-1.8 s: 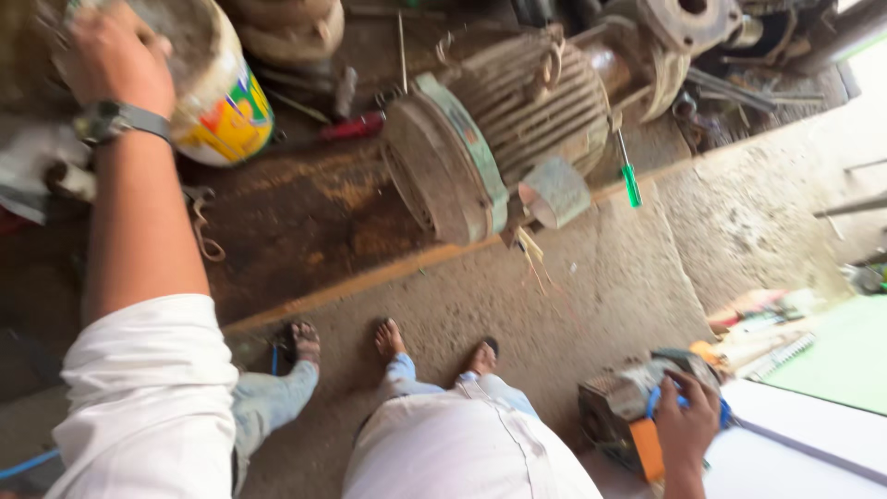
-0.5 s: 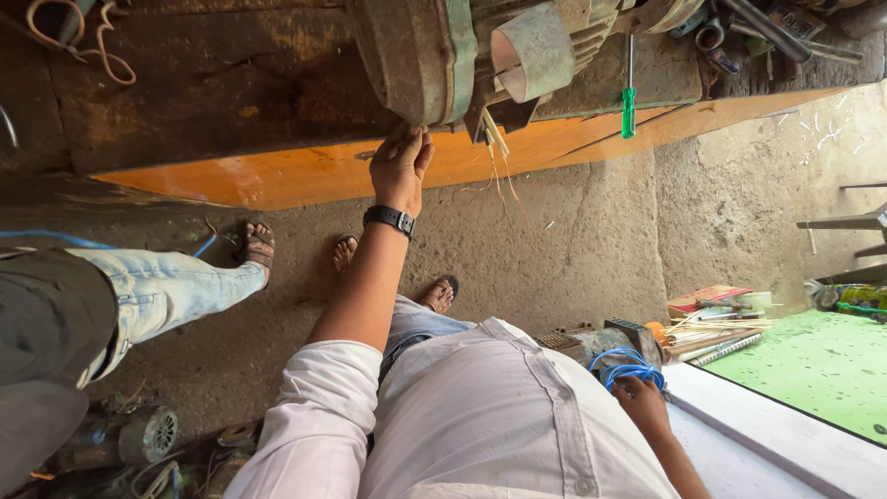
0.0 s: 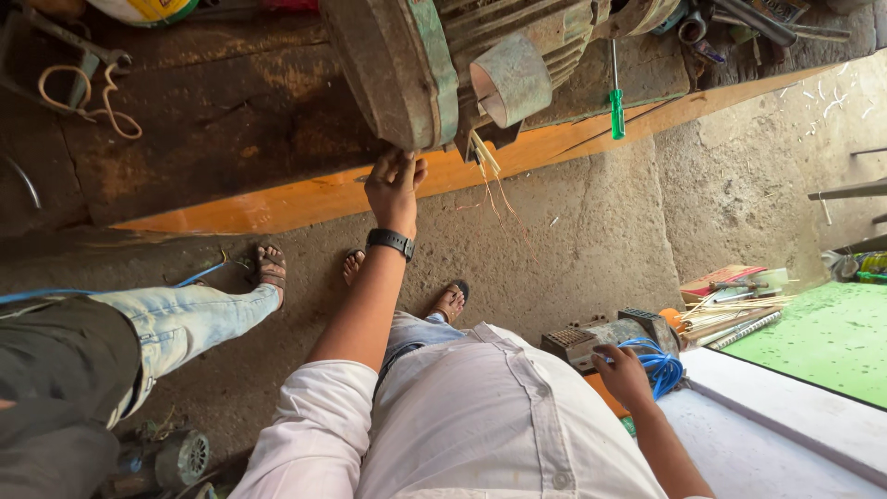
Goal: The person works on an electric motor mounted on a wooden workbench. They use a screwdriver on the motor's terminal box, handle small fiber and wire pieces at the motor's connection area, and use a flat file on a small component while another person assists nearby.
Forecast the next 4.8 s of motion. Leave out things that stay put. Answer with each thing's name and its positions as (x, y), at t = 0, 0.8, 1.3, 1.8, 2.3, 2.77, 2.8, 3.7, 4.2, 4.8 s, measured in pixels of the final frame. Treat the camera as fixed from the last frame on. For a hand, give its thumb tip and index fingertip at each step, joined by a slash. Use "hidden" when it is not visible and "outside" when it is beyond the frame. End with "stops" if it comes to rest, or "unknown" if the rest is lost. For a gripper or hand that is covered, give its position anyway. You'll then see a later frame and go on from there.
long green-handled screwdriver: (614, 76) (614, 76) (614, 76) (611, 71) (508, 233) (321, 211) (320, 210) (310, 189) stops
left hand: (408, 152)/(408, 147) (423, 144)/(421, 151) (422, 142)/(420, 147) (403, 200)/(398, 190) (397, 270)/(397, 219) (265, 238)/(266, 222) (260, 240)/(260, 225) (246, 228)/(242, 211) (238, 225)/(233, 209) (255, 227)/(241, 206)
right hand: (591, 355)/(594, 345) (598, 303)/(599, 291) (629, 119)/(656, 92) (610, 116)/(605, 114) (452, 254)/(450, 238) (359, 199)/(356, 193) (352, 200)/(349, 194) (335, 183)/(337, 170) (334, 182)/(332, 175) (324, 175)/(320, 178)

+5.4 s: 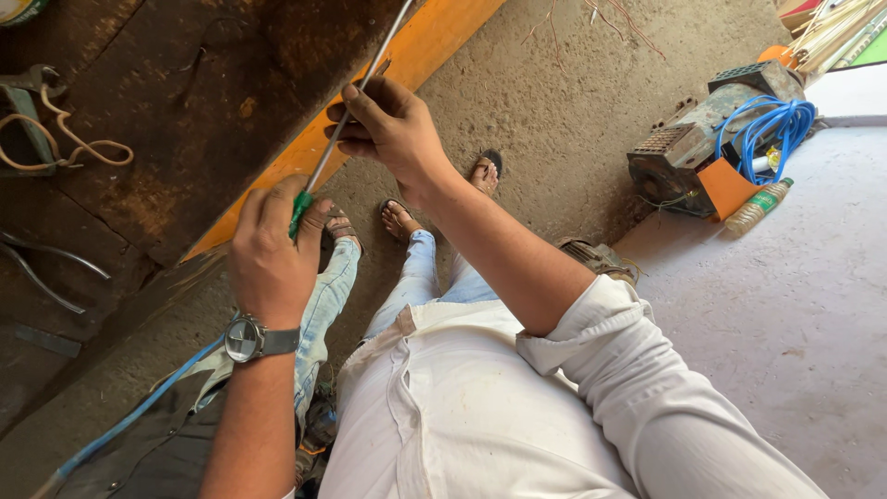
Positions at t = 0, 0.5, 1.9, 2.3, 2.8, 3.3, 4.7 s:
long green-handled screwdriver: (349, 111) (341, 112) (317, 113) (311, 107) (310, 104) (315, 102) (338, 121)
left hand: (329, 200)/(301, 178) (300, 188)/(284, 186) (271, 193)/(239, 189) (249, 196)/(230, 192) (244, 201)/(224, 194) (225, 187)/(234, 193) (284, 183)/(296, 190)
right hand: (352, 89)/(345, 93) (350, 88)/(339, 88) (334, 74)/(325, 70) (339, 70)/(330, 70) (340, 58)/(332, 59) (340, 55)/(335, 47) (368, 62)/(353, 56)

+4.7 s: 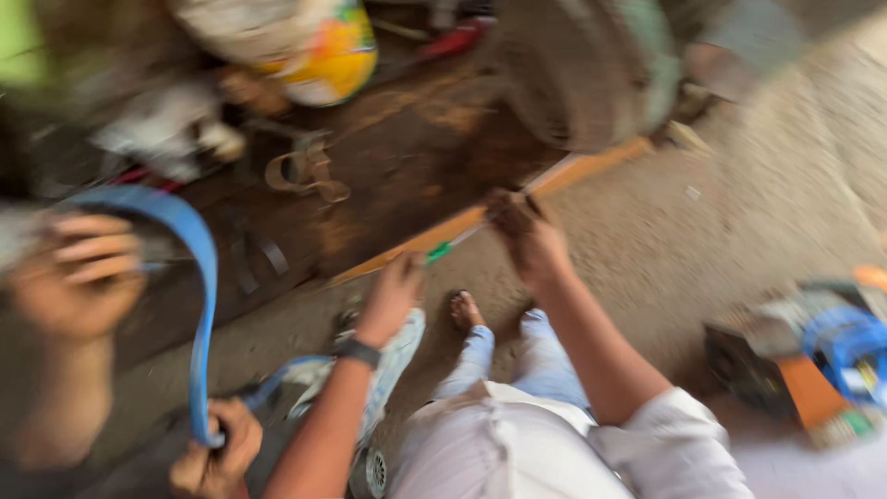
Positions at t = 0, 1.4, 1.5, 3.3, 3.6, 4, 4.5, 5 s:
long green-handled screwdriver: (478, 227) (473, 227) (480, 220) (481, 213) (487, 218) (478, 228) (486, 211) (494, 232)
left hand: (424, 258)/(426, 265) (407, 247)/(427, 277) (420, 255)/(417, 271) (440, 250)/(418, 252) (426, 252)/(414, 231) (439, 250)/(443, 276) (445, 249)/(435, 240) (459, 283)/(449, 282)
right hand: (516, 197)/(505, 189) (511, 195)/(499, 193) (508, 197)/(496, 193) (521, 190)/(507, 189) (527, 187)/(509, 186) (534, 186)/(515, 183) (531, 177)/(515, 179) (503, 217)/(489, 217)

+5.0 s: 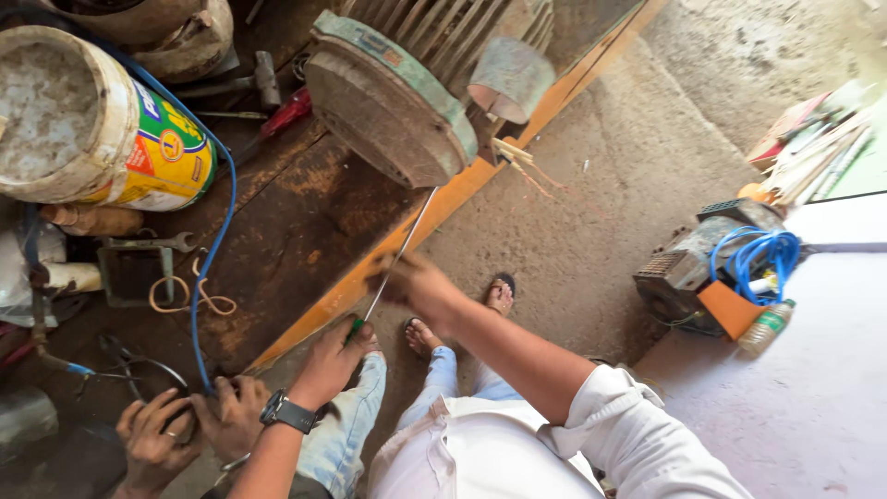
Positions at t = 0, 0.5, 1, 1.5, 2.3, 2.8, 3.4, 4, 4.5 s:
long green-handled screwdriver: (389, 272) (528, 232) (706, 141) (661, 112) (476, 281) (415, 281) (409, 275) (405, 274) (386, 262)
large finned electric pump motor: (437, 69) (437, 69) outside (485, 0) (430, 172) stops
left hand: (368, 332)/(363, 333) (451, 294)/(446, 285) (439, 52)/(406, 22) (436, 64)/(401, 30) (419, 232)/(417, 220) (424, 218)/(420, 208) (429, 207)/(424, 203) (431, 202)/(428, 201) (327, 300)/(354, 321)
right hand: (389, 258)/(378, 261) (501, 272)/(481, 266) (700, 176)/(695, 162) (670, 143)/(659, 142) (500, 335)/(491, 318) (414, 326)/(402, 325) (399, 317)/(387, 315) (397, 309)/(386, 304) (383, 270)/(368, 276)

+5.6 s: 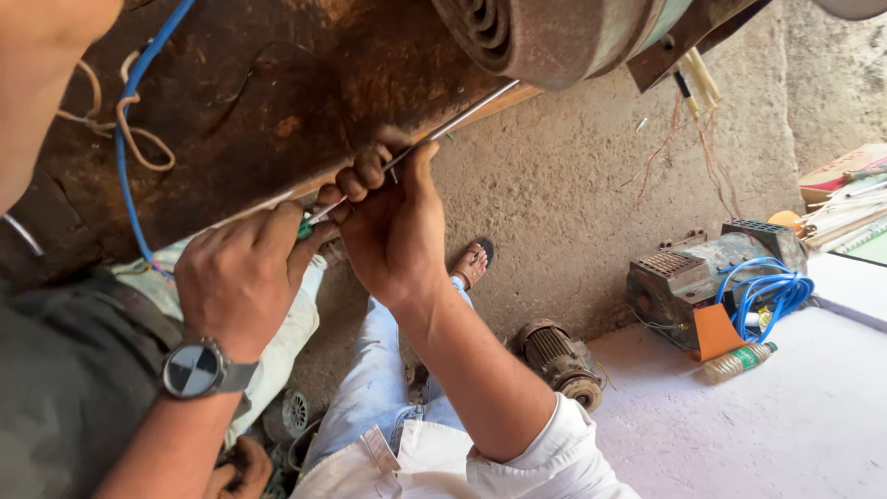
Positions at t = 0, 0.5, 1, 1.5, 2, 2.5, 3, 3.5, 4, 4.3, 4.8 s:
long green-handled screwdriver: (388, 165) (398, 175) (404, 182) (396, 172) (389, 164) (404, 179) (395, 183) (392, 187) (409, 180) (480, 224) outside
left hand: (334, 236)/(303, 223) (325, 243)/(301, 262) (321, 225)/(320, 287) (325, 221)/(306, 265) (324, 209)/(289, 237) (337, 239)/(316, 259) (336, 253)/(310, 274) (347, 245)/(328, 242) (349, 262)/(348, 259) (401, 298)/(407, 240) (644, 112)/(624, 118)
right hand: (435, 151)/(385, 151) (455, 141)/(400, 167) (461, 142)/(407, 188) (461, 138)/(404, 183) (457, 130)/(391, 164) (468, 138)/(411, 194) (480, 130)/(419, 183) (466, 126)/(414, 158) (440, 139)/(405, 150) (432, 265)/(410, 263) outside

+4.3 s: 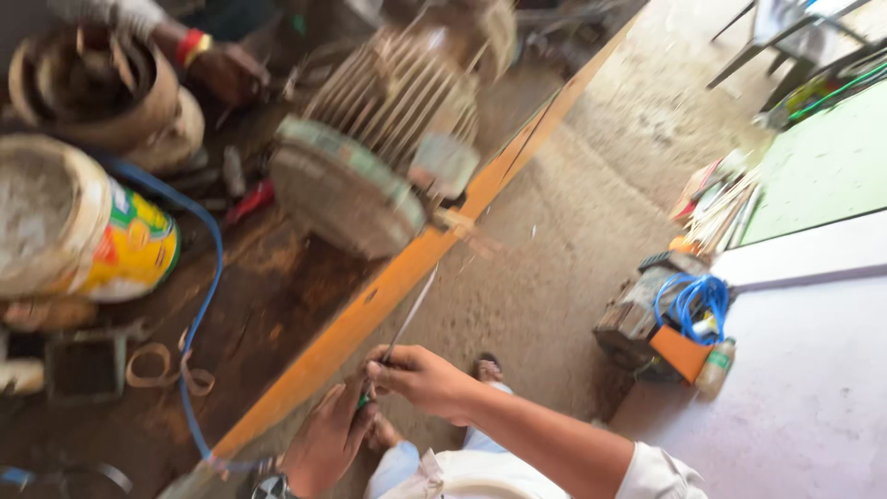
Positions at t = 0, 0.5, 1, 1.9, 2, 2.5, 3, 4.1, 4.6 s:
long green-handled screwdriver: (398, 335) (651, 208) (553, 140) (495, 66) (490, 60) (523, 48) stops
left hand: (371, 403)/(363, 367) (458, 242)/(456, 248) (453, 253)/(446, 260) (476, 251)/(456, 258) (484, 251)/(462, 258) (461, 233)/(440, 242) (336, 187)/(292, 202) (312, 198)/(263, 208) (302, 208)/(257, 211)
right hand: (373, 365)/(363, 373) (634, 189)/(625, 192) (568, 171)/(560, 156) (521, 85)/(502, 70) (516, 83)/(499, 67) outside outside (473, 17)/outside (476, 21)/outside

